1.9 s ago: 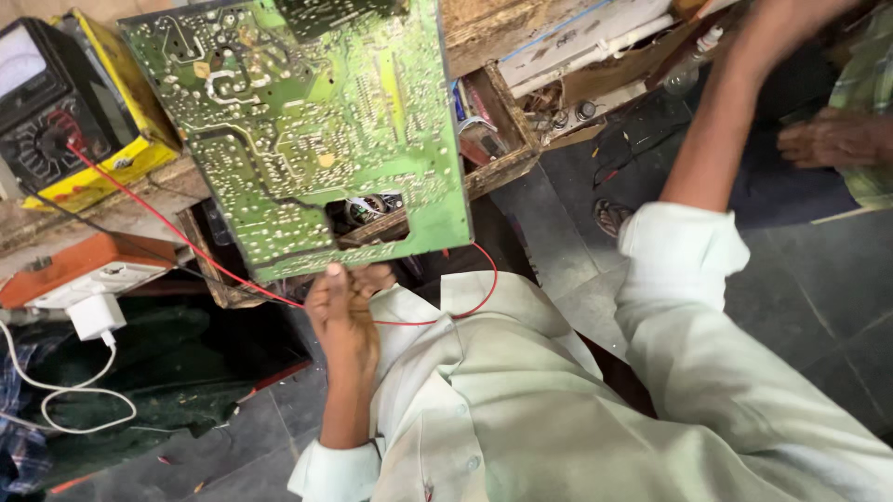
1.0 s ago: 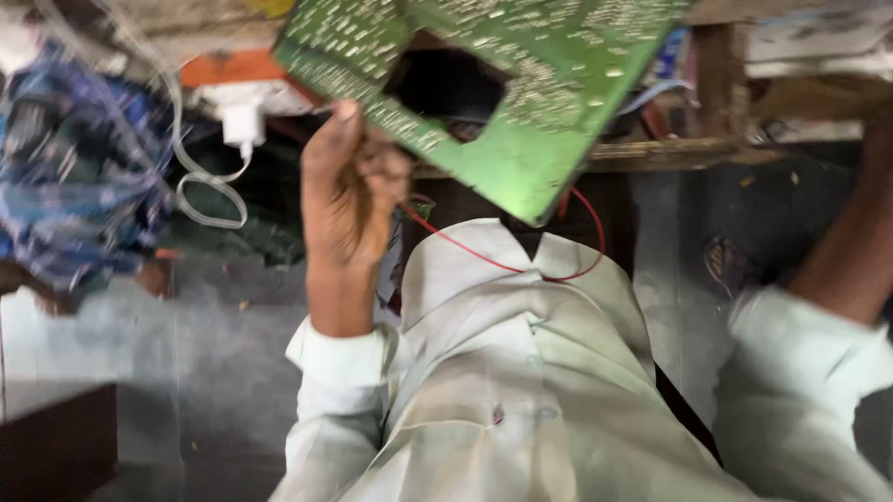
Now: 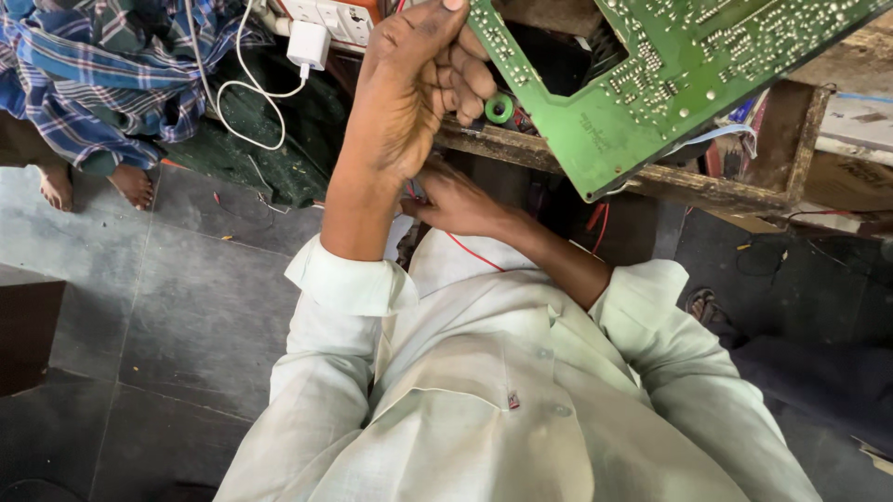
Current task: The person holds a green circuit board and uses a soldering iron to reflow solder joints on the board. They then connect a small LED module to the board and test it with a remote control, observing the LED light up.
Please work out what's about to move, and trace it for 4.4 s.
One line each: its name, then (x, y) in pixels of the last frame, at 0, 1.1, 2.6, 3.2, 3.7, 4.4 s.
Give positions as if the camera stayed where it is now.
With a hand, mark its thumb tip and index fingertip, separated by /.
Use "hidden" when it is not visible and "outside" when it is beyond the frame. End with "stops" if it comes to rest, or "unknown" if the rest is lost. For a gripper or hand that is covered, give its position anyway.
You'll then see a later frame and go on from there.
green circuit board: (677, 56) hidden hidden (658, 65) (689, 59) (680, 61)
wooden drawer: (635, 146) (624, 140) (595, 209) (584, 202) (610, 188) (597, 175)
left hand: (444, 2)/(478, 46) (450, 43)/(478, 37) unknown
right hand: (405, 210)/(398, 164) (522, 168)/(528, 146) (500, 280)/(493, 253) (494, 273)/(486, 250) (553, 283)/(537, 260) (569, 258)/(568, 257)

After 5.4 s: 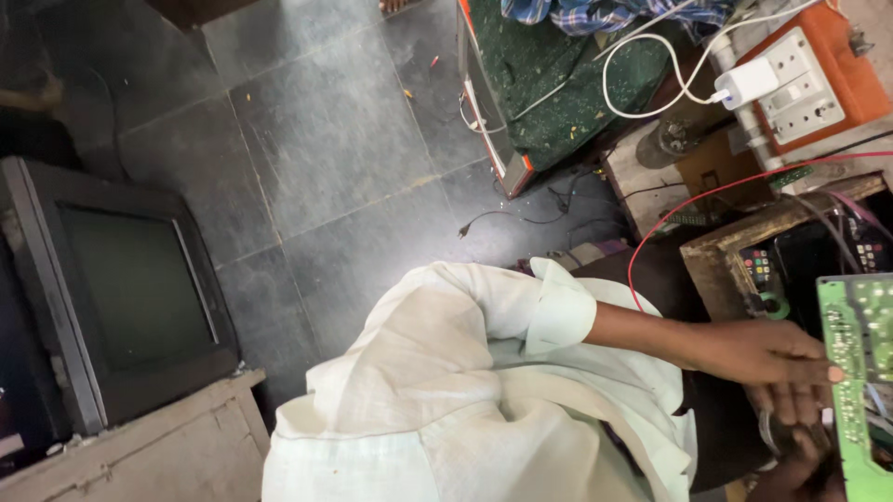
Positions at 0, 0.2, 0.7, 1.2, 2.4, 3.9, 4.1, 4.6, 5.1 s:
green circuit board: (865, 370) (863, 371) (863, 376) outside outside outside outside (842, 345) (841, 346)
wooden drawer: (795, 293) (790, 287) (795, 294) (852, 307) stops
red and black multimeter leads: (677, 209) (677, 209) (677, 209) (677, 209) (677, 209) (757, 229) (769, 217) (751, 202) (688, 253)
left hand: (837, 368)/(825, 404) (830, 370)/(822, 404) (829, 388)/(821, 405) (789, 360)/(769, 358) (801, 366)/(871, 338) (776, 220)/(796, 197) (786, 215)/(781, 204) (805, 185)/(767, 207) (666, 295)/(657, 291)
right hand: (819, 434)/(823, 420) (822, 444)/(825, 422) (823, 432)/(831, 425) (829, 466)/(840, 473) outside outside outside (862, 486)/(831, 478) (858, 449)/(828, 448)

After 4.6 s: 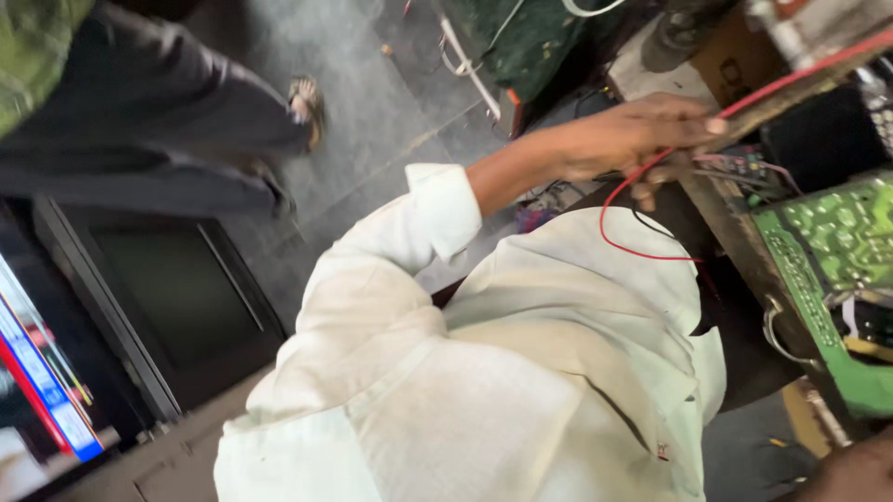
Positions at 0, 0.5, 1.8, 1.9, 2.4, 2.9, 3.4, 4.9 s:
green circuit board: (841, 272) (837, 274) (852, 271) (852, 274) (846, 281) (841, 284) outside outside
red and black multimeter leads: (656, 158) (634, 216) (623, 220) (630, 218) (614, 206) (603, 190) (733, 167) outside
left hand: (713, 125)/(692, 153) (632, 262)/(627, 259) (708, 243)/(654, 269) (701, 256)/(655, 277) (645, 257)/(614, 243) (628, 237)/(578, 210) (663, 187)/(624, 159) (768, 304)/(833, 255)
right hand: (892, 420)/(860, 416) (876, 381)/(847, 385) (838, 333)/(818, 356) (829, 330)/(811, 354) (807, 322)/(794, 351) (849, 360)/(832, 392) outside/(881, 481) outside

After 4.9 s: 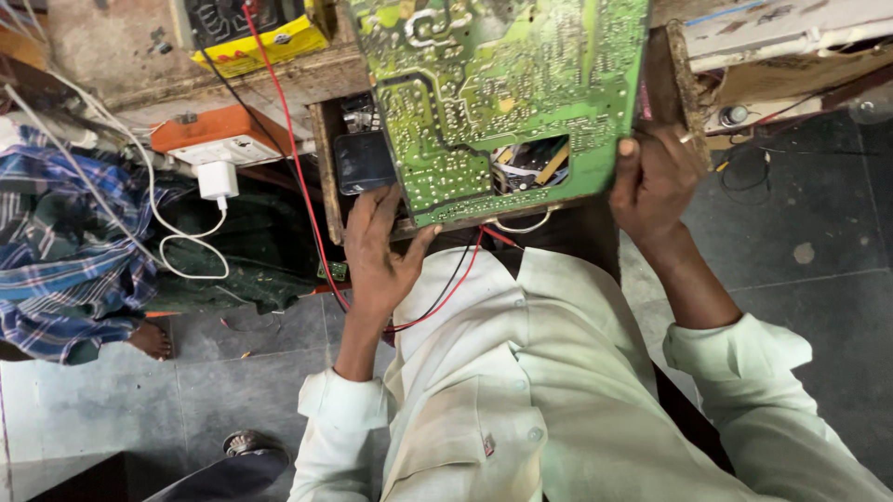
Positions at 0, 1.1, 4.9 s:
left hand: (437, 229)/(400, 183) (532, 355)/(500, 344) (236, 14)/(205, 38)
right hand: (624, 132)/(624, 140) (626, 150)/(628, 165) (621, 165)/(623, 180)

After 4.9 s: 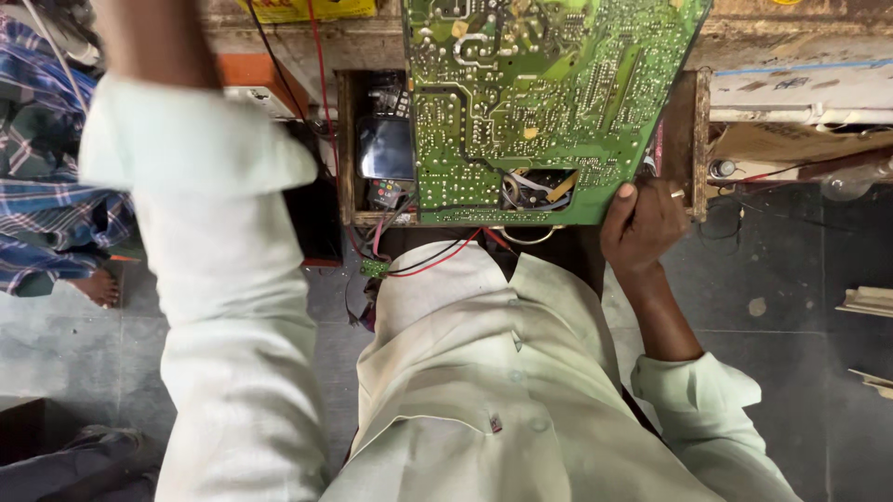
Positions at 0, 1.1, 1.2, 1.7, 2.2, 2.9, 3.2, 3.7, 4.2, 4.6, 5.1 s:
green circuit board: (537, 98) (522, 85) stops
soldering iron with black handle: hidden hidden hidden hidden (457, 180) (469, 161) (476, 148) (463, 143) (494, 123) (616, 105) (647, 99)
bunch of thin colored wires: hidden (355, 93) (346, 104) (380, 122) (392, 126) (396, 155) (403, 146) (443, 86) (439, 88) (437, 28) outside
left hand: outside/(252, 1) (343, 187)/(353, 188) (360, 180)/(364, 178) (405, 187)/(400, 174) (411, 199)/(408, 181) (440, 205)/(413, 201) (437, 194)/(421, 185) (405, 197)/(399, 143) (444, 201)/(432, 190) (323, 29)/(318, 34) (452, 14)/(442, 19)
right hand: (629, 183)/(628, 198) outside (839, 51)/(849, 49) (636, 171)/(653, 159) (480, 248)/(483, 243) (477, 216)/(471, 217) (486, 201)/(479, 207) (475, 201)/(467, 202) (500, 190)/(494, 186) (651, 192)/(678, 129) (673, 174)/(705, 117)

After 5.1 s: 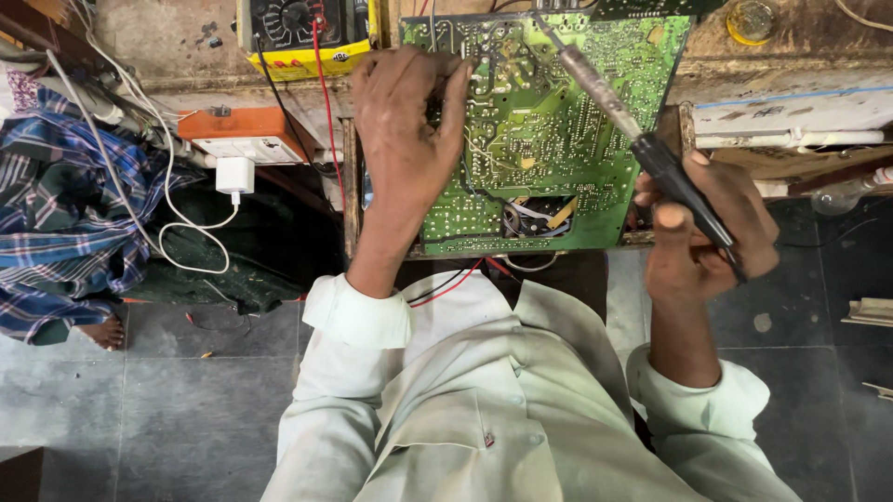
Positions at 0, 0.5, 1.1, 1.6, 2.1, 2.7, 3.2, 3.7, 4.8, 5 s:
soldering iron with black handle: (642, 142) (610, 133) (603, 123) (614, 109) (627, 83) (618, 89) (616, 89) (631, 62) (619, 78) (608, 86)
bunch of thin colored wires: (437, 35) (430, 33) (430, 30) (434, 23) (425, 17) (415, 9) outside stops
left hand: (464, 68)/(454, 73) (460, 70)/(456, 77) (463, 62)/(458, 69) (468, 57)/(461, 58) (465, 61)/(458, 59) (459, 63)/(453, 58) (453, 58)/(453, 48) stops
right hand: (669, 210)/(695, 158) (644, 175)/(660, 138) (641, 160)/(654, 122) (658, 145)/(663, 111) (667, 101)/(672, 78) (643, 113)/(653, 79) (647, 113)/(650, 77) (666, 69)/(665, 39) (653, 95)/(651, 49) (648, 113)/(643, 70)

